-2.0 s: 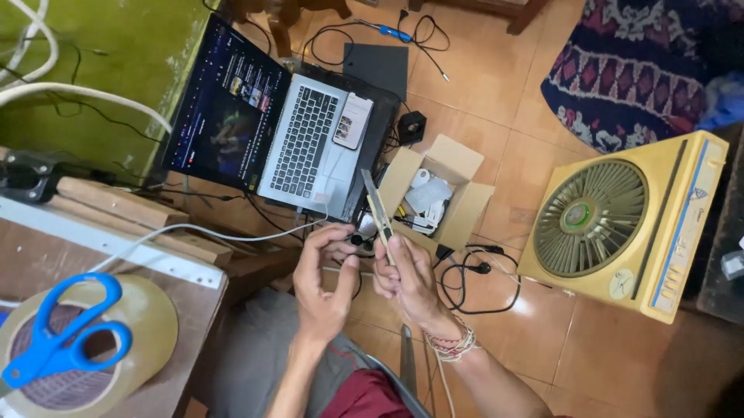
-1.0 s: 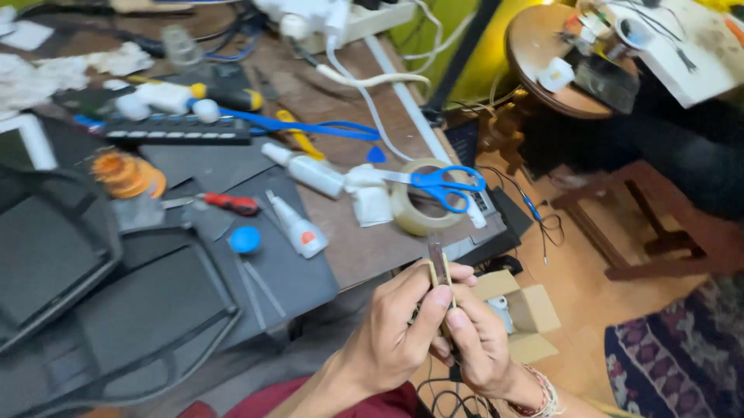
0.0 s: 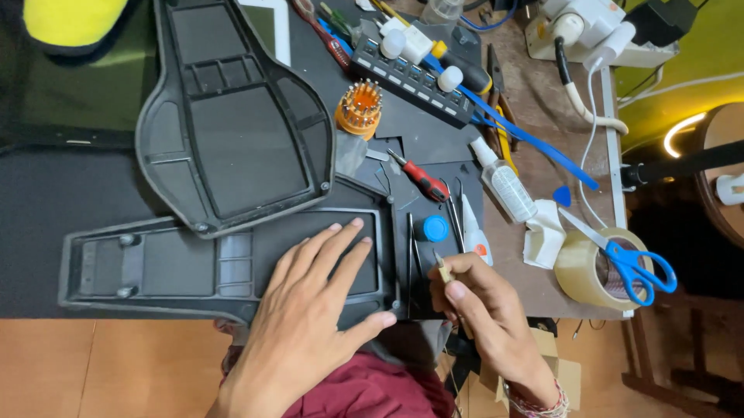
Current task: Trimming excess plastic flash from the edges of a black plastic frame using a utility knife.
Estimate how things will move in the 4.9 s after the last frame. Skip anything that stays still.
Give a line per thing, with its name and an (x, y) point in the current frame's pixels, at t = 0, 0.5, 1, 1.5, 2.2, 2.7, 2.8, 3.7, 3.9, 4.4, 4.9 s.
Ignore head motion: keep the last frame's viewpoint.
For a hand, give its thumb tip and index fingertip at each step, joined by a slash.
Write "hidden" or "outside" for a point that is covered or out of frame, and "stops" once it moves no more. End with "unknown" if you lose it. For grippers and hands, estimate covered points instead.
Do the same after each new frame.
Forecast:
cream utility knife: (449, 282) (412, 265) (404, 246) (396, 250) (392, 244) (389, 243) (387, 242) (389, 242) (388, 240) (388, 232) (392, 243)
black plastic frame: (256, 262) (235, 271) (238, 265) (237, 268) (236, 263) (240, 263) (241, 263) (239, 262) (240, 260) (241, 255) (234, 257)
left hand: (390, 318)/(368, 242) (393, 290)/(353, 206) (386, 283)/(364, 211) (385, 285)/(364, 213) (379, 275)/(361, 216) (377, 270)/(361, 215) (374, 267)/(362, 213) (375, 257)/(360, 216) (377, 259)/(360, 214) (372, 247)/(358, 213) (367, 263)/(359, 215)
right hand: (454, 283)/(439, 282) (408, 269)/(393, 254) (401, 254)/(386, 222) (397, 258)/(379, 222) (395, 251)/(375, 216) (391, 249)/(382, 217) (389, 249)/(383, 217) (388, 251)/(380, 219) (390, 245)/(378, 216) (387, 238)/(383, 214) (392, 251)/(381, 220)

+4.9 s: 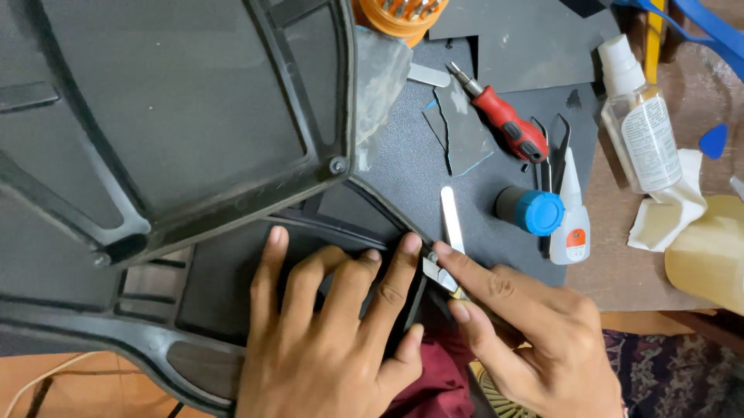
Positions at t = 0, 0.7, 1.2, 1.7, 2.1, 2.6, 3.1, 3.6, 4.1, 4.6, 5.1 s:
cream utility knife: (460, 295) (459, 319) (450, 325) (443, 326) (445, 340) (449, 319) (482, 340) (501, 348) (507, 313) (447, 251) (392, 308)
black plastic frame: (189, 290) (160, 293) (133, 309) (129, 308) (118, 328) (133, 318) (152, 327) outside (185, 396) (113, 338) (63, 379)
black plastic frame: (157, 46) (157, 46) (157, 46) (157, 46) (157, 46) (157, 46) (157, 46) (157, 46) (157, 46) outside outside
left hand: (412, 317)/(412, 240) (378, 357)/(400, 287) (368, 339)/(384, 297) (368, 341)/(386, 292) (368, 361)/(385, 305) (383, 356)/(396, 296) (405, 361)/(410, 312) outside/(474, 370) (122, 338)/(147, 281) (12, 267)/(26, 246) (140, 334)/(143, 352)
right hand: (458, 308)/(447, 250) (458, 325)/(415, 272) (447, 337)/(403, 282) (439, 331)/(404, 281) (440, 348)/(397, 293) (445, 329)/(421, 285) (443, 367)/(428, 286) (459, 358)/(451, 283) (465, 303)/(463, 290) (399, 264)/(417, 222) (387, 335)/(377, 283)

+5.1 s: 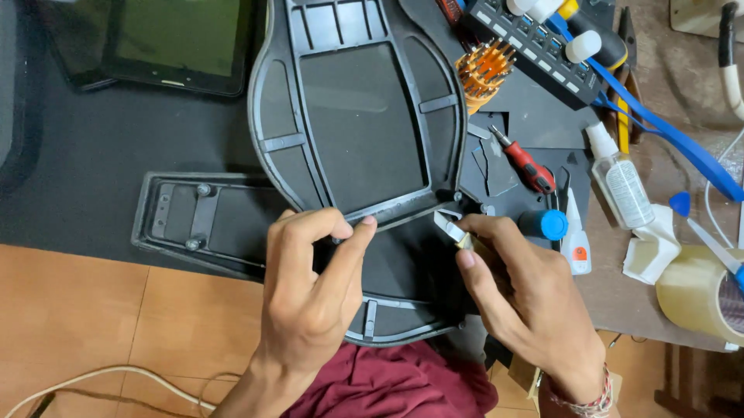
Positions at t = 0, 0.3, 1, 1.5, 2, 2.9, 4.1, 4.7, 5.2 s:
cream utility knife: (468, 244) (460, 240) (469, 210) (532, 256) (531, 247) (490, 278) (493, 272) (489, 272) (499, 271)
black plastic frame: (312, 238) (312, 238) (312, 238) (323, 233) (324, 222) (315, 209) (318, 209) (326, 207) (328, 206)
black plastic frame: (345, 52) (357, 48) outside (331, 97) stops
straight metal tweezers: (486, 245) (486, 245) (486, 245) (486, 245) (479, 193) stops
left hand: (351, 221)/(367, 217) (349, 222)/(365, 219) (372, 122)/(372, 65) (457, 342)/(454, 240) (434, 346)/(464, 279) (456, 291)/(467, 223) (458, 282)/(468, 219) stops
right hand: (466, 255)/(458, 233) (454, 250)/(447, 233) (468, 220)/(460, 205) (501, 271)/(517, 243) (511, 233)/(528, 215) (489, 285)/(468, 245) (481, 277)/(462, 243) (479, 272)/(469, 247) (490, 276)/(470, 245)

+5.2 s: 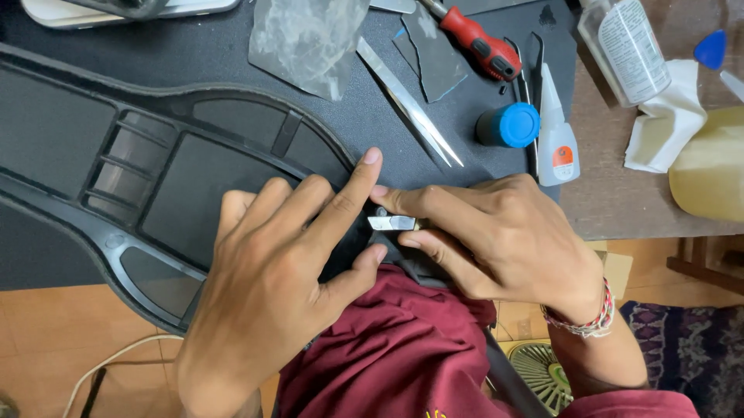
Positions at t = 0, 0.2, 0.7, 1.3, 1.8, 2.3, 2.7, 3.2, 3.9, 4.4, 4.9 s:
cream utility knife: (423, 224) (421, 223) (406, 231) (392, 247) (393, 242) (394, 246) (404, 248) (414, 263) (452, 270) (515, 194) outside
black plastic frame: (163, 182) (165, 185) (168, 185) (167, 188) (168, 185) (169, 186) (168, 188) (165, 191) (233, 99) (244, 115) (244, 115)
left hand: (380, 245)/(375, 157) (379, 245)/(375, 157) (369, 251)/(362, 164) (358, 255)/(337, 172) (341, 235)/(337, 161) (345, 237)/(341, 164) (362, 250)/(345, 166) (325, 273)/(334, 246) (319, 299)/(340, 297) (354, 202)/(373, 131) outside
right hand: (408, 236)/(381, 193) (408, 231)/(413, 215) (390, 240)/(381, 202) (382, 261)/(371, 209) (378, 248)/(373, 201) (376, 254)/(374, 208) (387, 253)/(387, 220) (406, 276)/(389, 228) (408, 272)/(409, 205) (458, 189)/(450, 191) outside

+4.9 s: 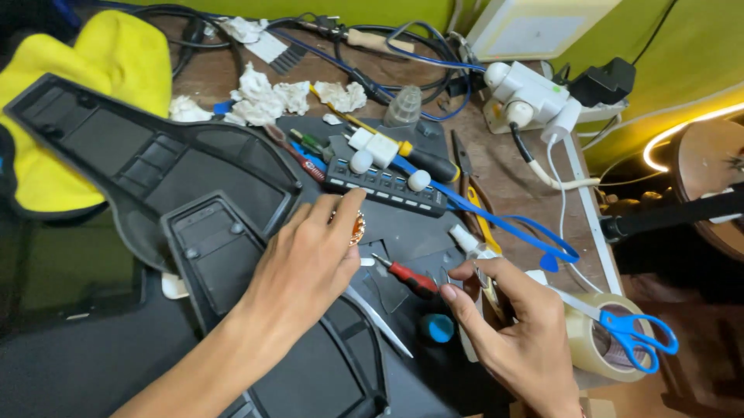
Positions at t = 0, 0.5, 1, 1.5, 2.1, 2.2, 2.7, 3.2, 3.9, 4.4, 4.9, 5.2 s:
cream utility knife: (492, 297) (564, 280) (583, 224) (574, 274) (417, 403) (417, 410) (417, 407) (402, 406) (400, 392) (403, 390) (406, 394) (409, 394)
black plastic frame: (273, 343) (273, 343) (273, 343) (273, 343) (303, 280) (315, 272) (322, 263) (322, 257) (322, 278) (321, 276) stops
orange screwdriver bit holder: (349, 226) (495, 221) (533, 179) (531, 178) (531, 178) (531, 178) (531, 178) hidden hidden hidden hidden hidden
left hand: (344, 249)/(360, 195) (503, 234)/(522, 193) (524, 186)/(548, 155) (483, 237)/(503, 172) (264, 342)/(280, 338) (270, 341)/(292, 334) outside/(376, 406) (367, 393)/(370, 382) (370, 391)/(371, 371) (373, 381)/(374, 367) stops
right hand: (448, 290)/(455, 281) (530, 261)/(524, 252) (560, 208)/(557, 197) (539, 255)/(536, 247) (385, 414)/(396, 396) outside/(395, 405) (405, 412)/(392, 378) (394, 415)/(380, 380) (390, 401)/(392, 377) (393, 399)/(400, 377) (396, 401)/(399, 380) (398, 401)/(396, 374)

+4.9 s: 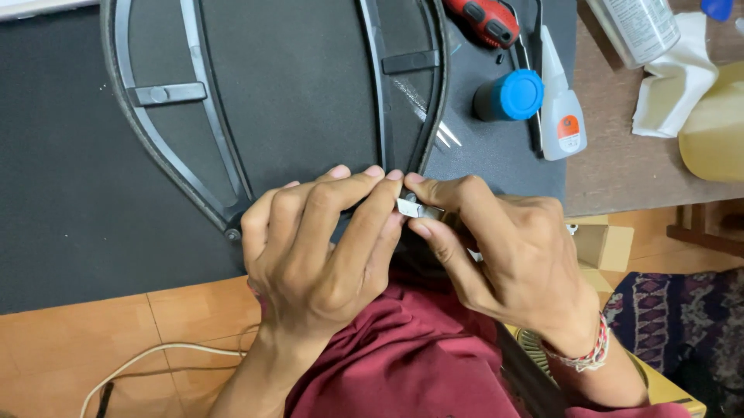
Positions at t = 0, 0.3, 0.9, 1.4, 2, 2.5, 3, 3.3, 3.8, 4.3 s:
cream utility knife: (442, 216) (447, 216) (440, 220) (452, 224) (448, 222) (452, 215) (452, 229) (453, 219) (455, 245) (449, 246)
black plastic frame: (285, 29) (287, 23) (287, 29) (287, 29) (287, 32) (289, 29) (290, 28) (291, 29) (334, 32) (328, 36)
left hand: (388, 197)/(392, 179) (387, 197)/(393, 174) (389, 195)/(392, 177) (384, 195)/(393, 175) (387, 199)/(396, 178) (392, 199)/(395, 180) (390, 200)/(395, 178) (394, 200)/(398, 182) (398, 222)/(393, 221) (387, 215)/(389, 221)
right hand: (423, 226)/(429, 196) (428, 226)/(425, 187) (414, 219)/(423, 189) (423, 227)/(423, 182) (419, 227)/(422, 188) (425, 215)/(423, 190) (423, 234)/(417, 187) (428, 222)/(421, 194) (434, 260)/(418, 229) (429, 262)/(449, 242)

